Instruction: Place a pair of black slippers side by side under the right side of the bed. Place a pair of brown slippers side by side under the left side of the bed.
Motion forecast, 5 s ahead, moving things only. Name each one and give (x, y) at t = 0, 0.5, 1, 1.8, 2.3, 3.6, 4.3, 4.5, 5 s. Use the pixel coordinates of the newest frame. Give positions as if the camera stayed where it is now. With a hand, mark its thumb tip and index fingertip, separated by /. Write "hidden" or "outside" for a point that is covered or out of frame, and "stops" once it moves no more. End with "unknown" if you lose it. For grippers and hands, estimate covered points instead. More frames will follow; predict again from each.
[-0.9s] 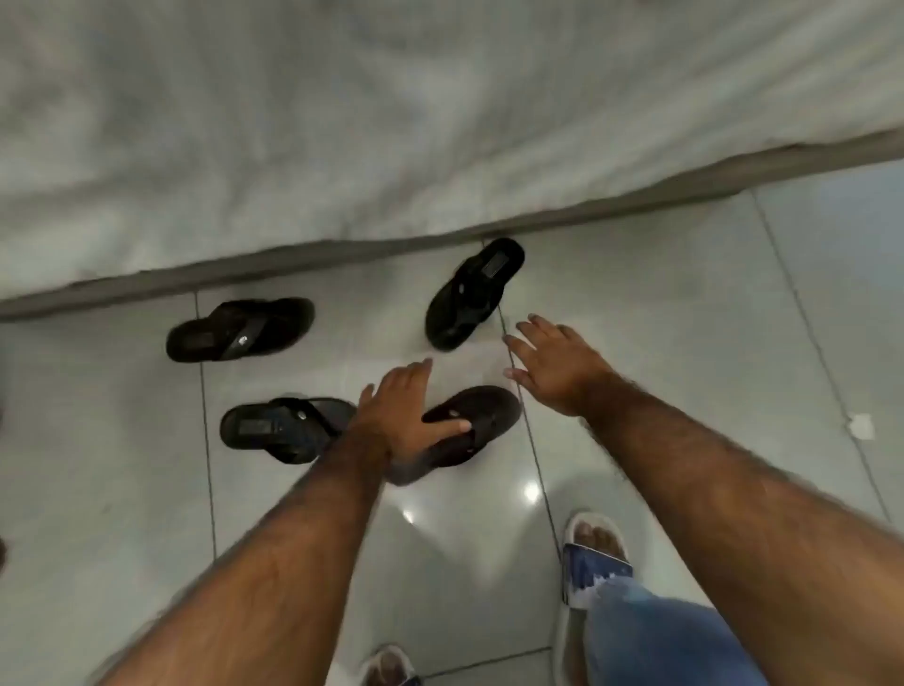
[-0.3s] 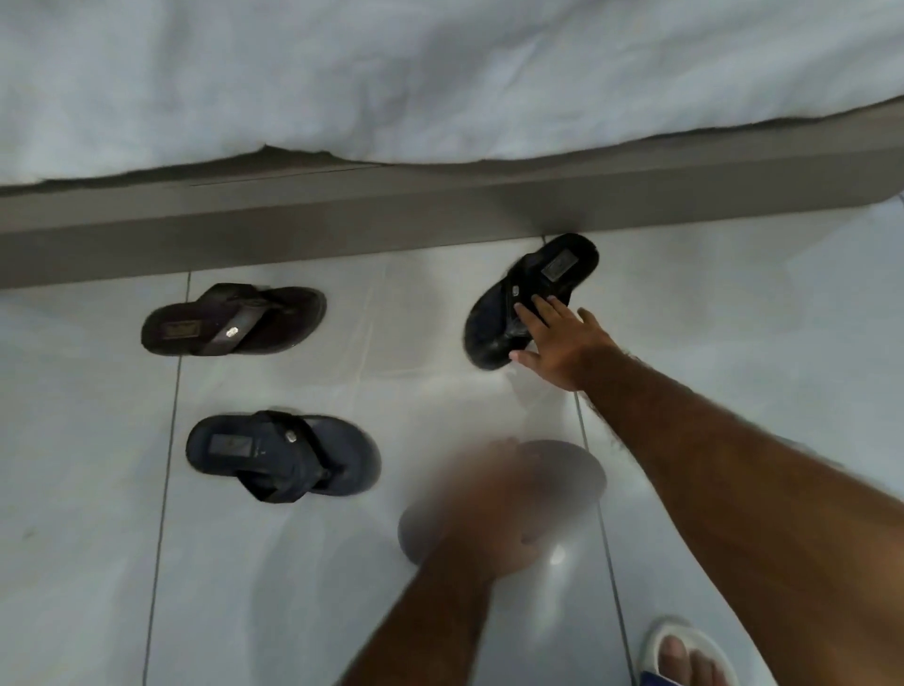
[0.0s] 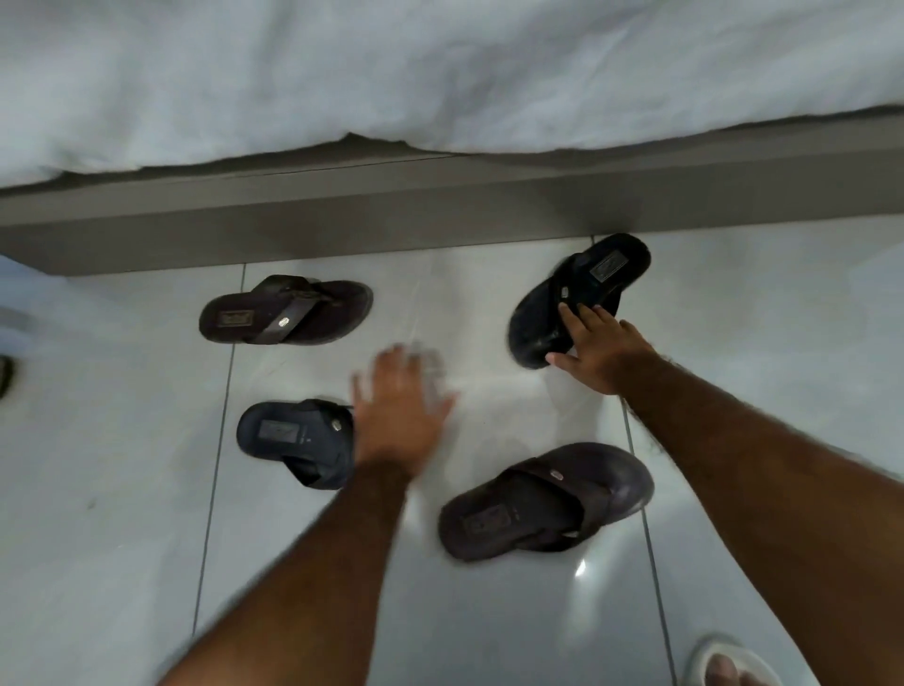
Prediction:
black slipper: (576, 300) (610, 308) (723, 304) (603, 320) (631, 362) (713, 310) stops
black slipper: (308, 441) (424, 398) (582, 375) (752, 452) (749, 413) (805, 301) (800, 309) stops
brown slipper: (285, 313) (285, 313) (285, 313) (285, 313) (285, 313) (285, 313) (285, 313) (284, 309) (327, 359)
brown slipper: (545, 501) (545, 501) (545, 501) (545, 501) (545, 501) (545, 501) (545, 501) (627, 552) (544, 426)
left hand: (454, 392)/(413, 349) (477, 393)/(420, 373) (615, 387)/(587, 356) (642, 393)/(662, 348) (638, 419)/(624, 355) (680, 380)/(682, 315) (404, 299)/(390, 245) (334, 341)/(280, 294) (343, 399)/(319, 368)
right hand: (549, 353)/(566, 303) (590, 363)/(600, 310) (701, 329)/(716, 302) (738, 375)/(730, 344) (745, 463)/(770, 390) (727, 342)/(775, 300) (662, 572)/(584, 480) (679, 613)/(585, 526) (550, 475)/(524, 389)

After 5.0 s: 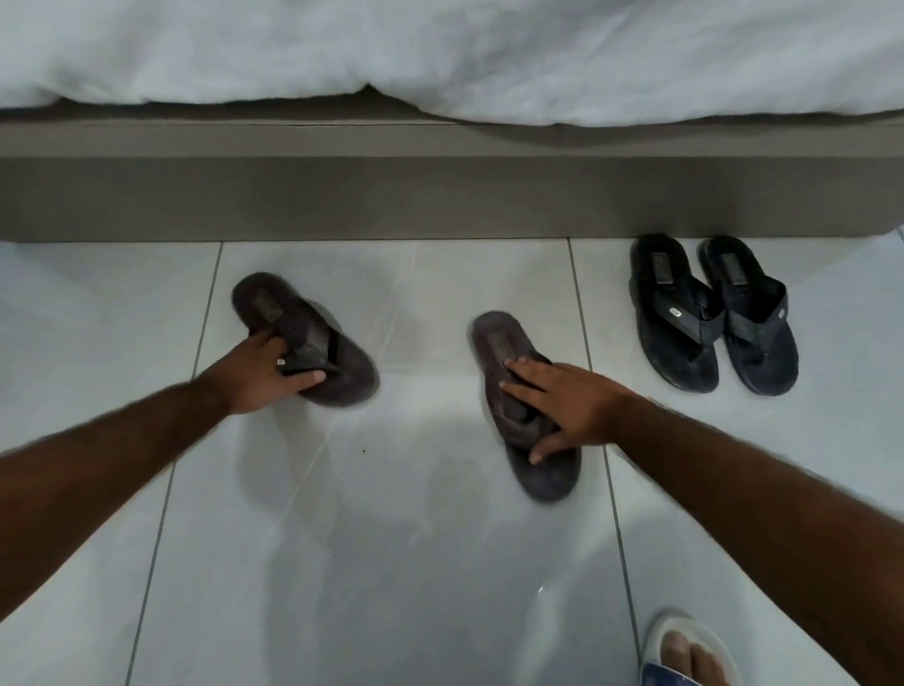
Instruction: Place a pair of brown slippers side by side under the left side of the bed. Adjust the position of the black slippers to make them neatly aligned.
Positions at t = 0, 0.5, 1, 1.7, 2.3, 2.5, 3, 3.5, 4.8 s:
black slipper: (675, 313) (675, 313) (675, 313) (675, 313) (675, 313) (675, 313) (675, 313) (675, 313) (681, 334)
brown slipper: (305, 341) (350, 391) (339, 372) (321, 320) (303, 365) (300, 366) (301, 370) (297, 371) (323, 368)
brown slipper: (524, 405) (429, 385) (407, 362) (387, 320) (371, 362) (371, 365) (370, 367) (371, 366) (384, 367)
left hand: (323, 377)/(297, 348) (369, 417)/(346, 396) (359, 405)/(352, 348) (342, 354)/(335, 295) (323, 402)/(319, 340) (322, 403)/(318, 341) (323, 408)/(318, 345) (332, 390)/(325, 327) (684, 412)/(687, 337)
right hand: (527, 457)/(503, 375) (417, 429)/(420, 357) (403, 399)/(420, 347) (387, 366)/(380, 309) (379, 408)/(362, 350) (378, 412)/(361, 354) (378, 413)/(360, 354) (390, 386)/(391, 315) (728, 363)/(738, 338)

